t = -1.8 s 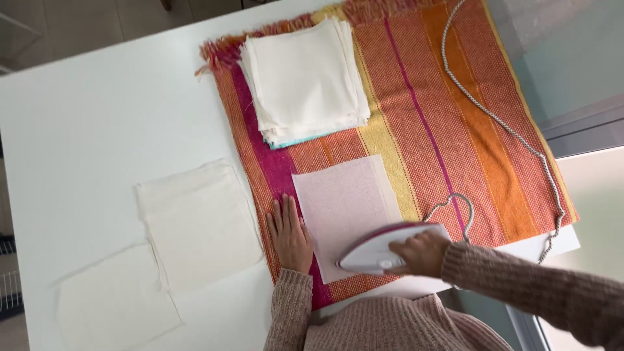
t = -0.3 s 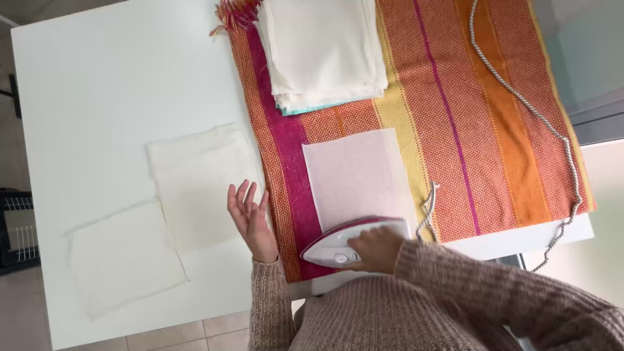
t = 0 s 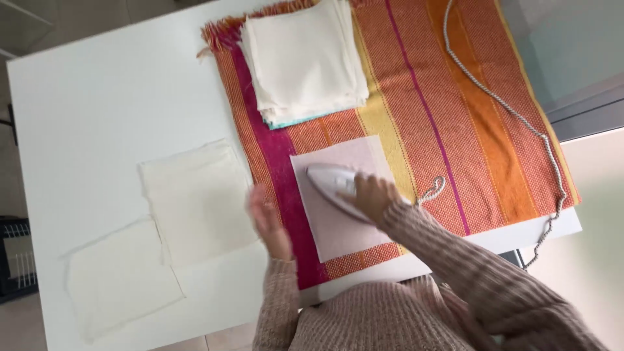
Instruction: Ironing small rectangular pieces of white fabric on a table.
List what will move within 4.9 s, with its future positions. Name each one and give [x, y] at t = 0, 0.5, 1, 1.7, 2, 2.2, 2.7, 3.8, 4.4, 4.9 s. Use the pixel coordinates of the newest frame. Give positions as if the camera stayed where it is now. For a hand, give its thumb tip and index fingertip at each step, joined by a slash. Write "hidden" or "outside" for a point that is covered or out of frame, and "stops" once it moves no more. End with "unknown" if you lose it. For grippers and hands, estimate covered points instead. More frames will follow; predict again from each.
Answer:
white and magenta iron: [353, 194] [433, 153] [461, 129] [461, 129] [461, 129] [461, 129] [461, 129] [449, 126] [408, 124] [380, 124]
left hand: [271, 202]/[255, 185] [307, 173]/[285, 154] [299, 163]/[293, 158] [288, 160]/[287, 157] [286, 160]/[287, 157] [285, 162]/[289, 159] [283, 171]/[291, 158] [367, 164]/[366, 140] [334, 158]/[341, 138] [290, 158]/[294, 153]
right hand: [337, 192]/[359, 178] [424, 145]/[428, 132] [318, 153]/[313, 132] [363, 139]/[362, 133] [365, 137]/[365, 132] [368, 138]/[367, 134] [374, 137]/[370, 136] [430, 118]/[447, 108] [400, 137]/[406, 119] [370, 136]/[381, 121]

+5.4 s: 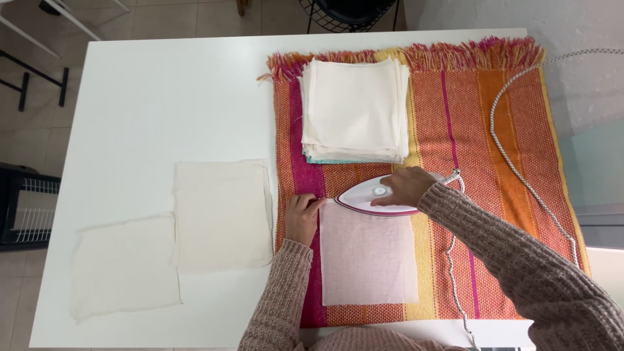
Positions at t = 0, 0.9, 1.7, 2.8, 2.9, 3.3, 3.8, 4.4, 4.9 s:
white and magenta iron: [386, 196] [355, 192] [351, 192] [354, 199] [361, 201] [408, 205] [459, 210] [478, 226] [478, 226]
left hand: [316, 204]/[324, 200] [288, 209]/[291, 193] [290, 208]/[294, 190] [298, 208]/[300, 192] [309, 210]/[314, 192] [316, 217]/[322, 195] [314, 216]/[316, 196] [326, 297]/[310, 272] [325, 312]/[326, 302]
right hand: [375, 203]/[388, 189] [335, 198]/[351, 181] [330, 194]/[346, 178] [335, 199]/[354, 187] [342, 200]/[362, 188] [388, 196]/[409, 189] [438, 195]/[456, 191] [396, 317]/[396, 305] [332, 314]/[336, 307]

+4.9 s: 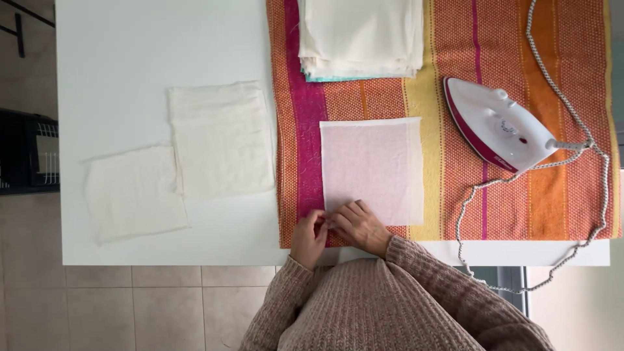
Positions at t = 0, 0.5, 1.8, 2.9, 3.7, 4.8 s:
white and magenta iron: [498, 127] [498, 127] [498, 127] [498, 127] [494, 176] [438, 236]
left hand: [326, 224]/[327, 214] [328, 221]/[325, 221] [348, 228]/[352, 225] [407, 259]/[417, 231] [409, 252]/[417, 229] [370, 241]/[379, 219]
right hand: [332, 223]/[336, 217] [344, 220]/[346, 218] [414, 223]/[421, 220] [466, 220]/[477, 221] [483, 173]/[484, 158] [426, 245]/[436, 226]

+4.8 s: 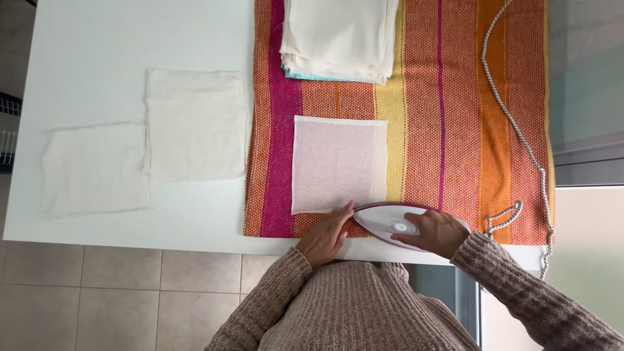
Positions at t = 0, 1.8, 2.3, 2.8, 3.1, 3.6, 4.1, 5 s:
white and magenta iron: [408, 227] [334, 212] [331, 217] [328, 222] [326, 225] [317, 210] [336, 217] [383, 215]
left hand: [343, 230]/[353, 208] [262, 199]/[262, 197] [270, 193]/[272, 193] [264, 204]/[263, 190] [257, 219]/[259, 208] [255, 199]/[260, 192] [279, 224]/[289, 210] [285, 228]/[291, 214]
right hand: [396, 237]/[407, 222] [330, 223]/[342, 203] unknown

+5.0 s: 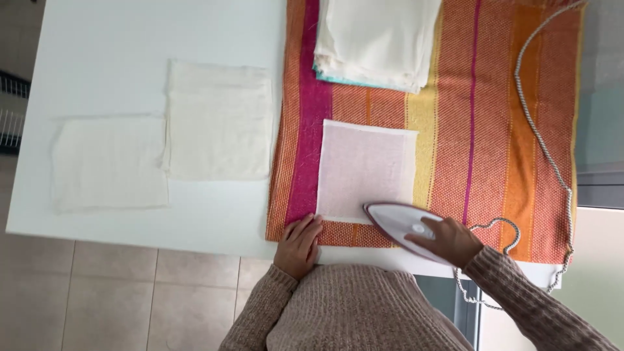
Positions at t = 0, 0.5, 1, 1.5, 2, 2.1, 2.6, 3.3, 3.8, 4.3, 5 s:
white and magenta iron: [417, 232] [356, 228] [417, 217] [500, 177] outside stops
white fabric piece with folded edges: [368, 173] [368, 173] [368, 173] [368, 173] [368, 179] [369, 180] [386, 161] [374, 30] [372, 8] [379, 7] [379, 7]
white fabric piece: [219, 121] [219, 121] [219, 121] [219, 121] [219, 121] [219, 121] [219, 121] [219, 121] [219, 121] [219, 121] [206, 89]
left hand: [315, 237]/[322, 224] [290, 228]/[278, 208] [307, 214]/[294, 191] [348, 172]/[336, 144] [337, 130]/[335, 126] [338, 132]/[334, 125] [343, 179]/[341, 167] outside outside [297, 73]/[302, 73] [250, 76]/[248, 73]
right hand: [409, 244]/[421, 229] [348, 242]/[359, 222] [398, 232]/[414, 219] [463, 184]/[481, 178] [355, 135]/[357, 114] [338, 141]/[337, 127] [403, 101]/[405, 95] outside [418, 5]/outside [399, 114]/[412, 109] [382, 146]/[386, 146]

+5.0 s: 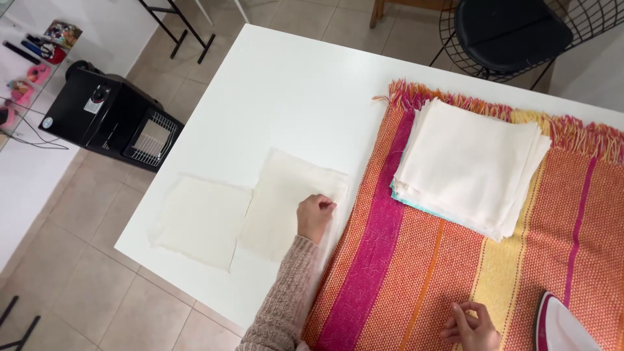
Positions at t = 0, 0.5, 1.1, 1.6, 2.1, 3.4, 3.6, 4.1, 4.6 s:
white fabric piece: [293, 207] [298, 211] [313, 216] [373, 279] [392, 315] [440, 304] [438, 299] [432, 311] [428, 316]
left hand: [334, 208]/[332, 204] [333, 208]/[333, 204] [293, 200]/[296, 199] [393, 298]/[405, 293] [432, 335]/[449, 295] [377, 335]/[381, 335] [376, 334]/[371, 317] [372, 341]/[365, 322] [370, 348]/[360, 324]
right hand: [453, 311]/[458, 311] [456, 311]/[460, 312] [434, 304]/[433, 298] [421, 283]/[414, 265] [436, 314]/[433, 303] outside outside outside outside

